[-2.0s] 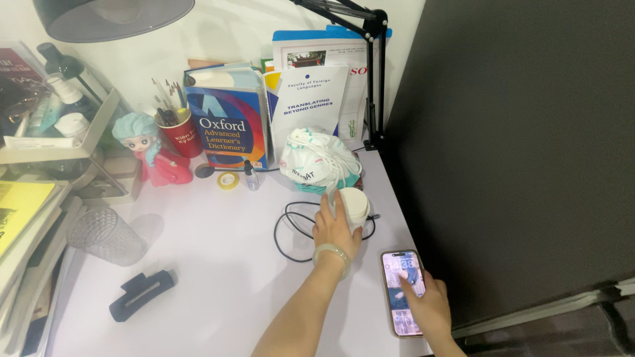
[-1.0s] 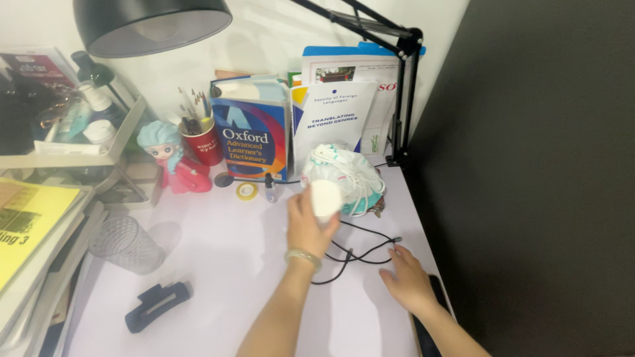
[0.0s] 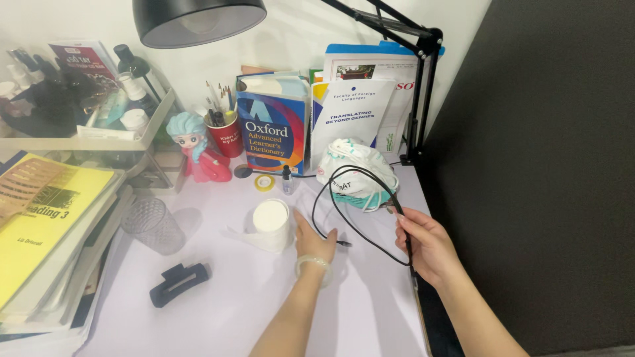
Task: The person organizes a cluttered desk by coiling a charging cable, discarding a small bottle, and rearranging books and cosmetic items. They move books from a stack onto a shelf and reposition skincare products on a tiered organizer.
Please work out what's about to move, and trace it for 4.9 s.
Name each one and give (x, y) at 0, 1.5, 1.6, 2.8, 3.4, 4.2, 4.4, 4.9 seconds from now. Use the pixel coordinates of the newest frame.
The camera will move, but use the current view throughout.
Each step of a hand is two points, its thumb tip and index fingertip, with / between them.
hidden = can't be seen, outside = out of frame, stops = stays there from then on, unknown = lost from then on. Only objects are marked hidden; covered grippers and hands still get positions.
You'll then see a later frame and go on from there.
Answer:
black charging cable: (359, 206) outside outside outside outside outside outside outside
left hand: (335, 231)/(302, 213) (324, 197)/(342, 197) (352, 257)/(360, 266) (277, 276)/(267, 295) (319, 302)/(322, 316) (272, 240)/(282, 264) (289, 255)/(303, 274) (311, 311)/(308, 321)
right hand: (403, 219)/(395, 213) (360, 286)/(359, 277) (358, 279)/(364, 273) (377, 316)/(375, 306) (317, 327)/(332, 315) (296, 355)/(302, 352) (286, 351)/outside (303, 338)/(296, 352)

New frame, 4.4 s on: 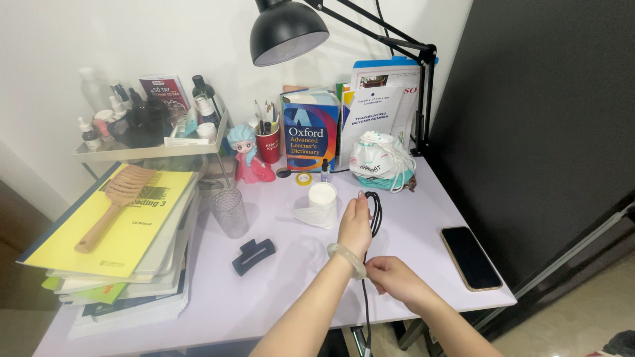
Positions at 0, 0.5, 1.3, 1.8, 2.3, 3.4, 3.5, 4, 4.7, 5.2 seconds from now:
black charging cable: (373, 216) (392, 232) (334, 250) (278, 232) (200, 240) (107, 277) (113, 275) (158, 239) (282, 214) (371, 189)
left hand: (361, 195)/(369, 212) (388, 222)/(383, 235) (332, 218)/(339, 239) (271, 201)/(279, 222) (182, 213)/(176, 219) (72, 245)/(69, 242) (64, 246)/(77, 246) (125, 229)/(137, 224) (271, 199)/(273, 192) (359, 170)/(363, 163)
right hand: (364, 270)/(366, 280) (379, 253)/(375, 262) (345, 227)/(333, 214) (284, 224)/(274, 207) (198, 227)/(198, 231) (112, 258)/(130, 264) (122, 241)/(120, 253) (183, 264)/(187, 250) (303, 206)/(296, 202) (381, 187)/(385, 173)

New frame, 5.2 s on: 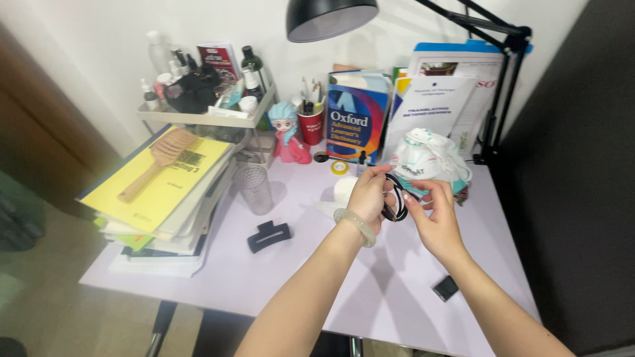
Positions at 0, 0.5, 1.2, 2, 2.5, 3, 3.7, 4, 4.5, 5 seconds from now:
black charging cable: (393, 198) (422, 209) (441, 199) (441, 210) (449, 215) (428, 213) (393, 255) (409, 260) (429, 261) (439, 261)
small black rectangular device: (446, 289) (446, 289) (446, 289) (446, 289) (446, 289) (446, 289) (454, 278) (456, 280) (473, 280) (475, 282)
left hand: (383, 175)/(391, 168) (425, 182)/(426, 176) (443, 195)/(435, 177) (443, 191)/(439, 184) (447, 205)/(433, 206) (433, 209)/(425, 219) (391, 254)/(376, 245) (404, 260)/(391, 249) (425, 259)/(411, 242) (456, 236)/(437, 214)
right hand: (405, 199)/(413, 184) (437, 219)/(441, 218) (468, 197)/(461, 182) (474, 192)/(468, 191) (477, 190)/(471, 189) (458, 226)/(456, 223) (457, 266)/(463, 265) (454, 282)/(461, 267) (476, 275)/(490, 270) (512, 257)/(525, 254)

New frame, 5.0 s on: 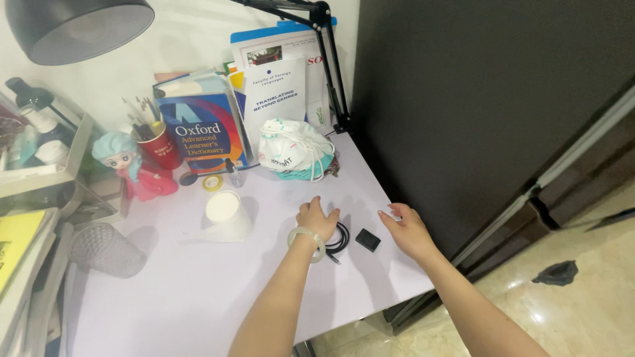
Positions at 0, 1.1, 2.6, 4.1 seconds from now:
black charging cable: (336, 238) (316, 257) stops
left hand: (337, 213)/(317, 198) (269, 274)/(245, 250) outside/(77, 356) outside
right hand: (381, 214)/(392, 206) (323, 284)/(343, 262) outside outside

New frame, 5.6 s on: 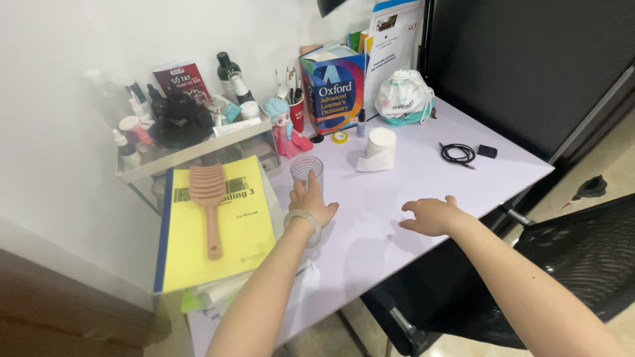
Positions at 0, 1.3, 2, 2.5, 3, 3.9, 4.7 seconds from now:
white paper roll: (380, 149) (373, 149) (375, 155) (376, 161) (376, 161) (376, 161) hidden
small clear bottle with black cap: (361, 124) (361, 124) (361, 124) (359, 125) (380, 112) (546, 184) outside
left hand: (336, 208)/(309, 170) (367, 176)/(362, 169) (359, 145)/(358, 143) (351, 144)/(345, 133) (377, 126)/(370, 118) (536, 201)/(534, 187) outside
right hand: (403, 224)/(406, 211) (367, 158)/(375, 127) (371, 157)/(366, 136) (360, 123)/(362, 120) (393, 92)/(390, 101) (599, 173)/(585, 164) outside

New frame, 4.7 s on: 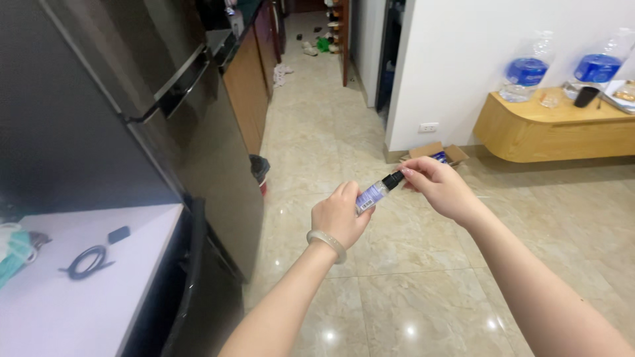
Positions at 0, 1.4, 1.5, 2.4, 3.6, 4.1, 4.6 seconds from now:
small clear bottle with black cap: (378, 191) (349, 61) (347, 53) hidden (283, 83) hidden hidden
left hand: (372, 207)/(359, 197) (350, 75)/(343, 71) (343, 76)/(335, 65) (268, 69)/(259, 68) (277, 78)/(265, 77) (252, 129)/(237, 112) (212, 244)/(183, 229)
right hand: (405, 170)/(398, 169) (359, 46)/(358, 51) (355, 43)/(354, 48) (281, 74)/(278, 76) (299, 81)/(293, 87) (274, 119)/(259, 127) (220, 199)/(199, 207)

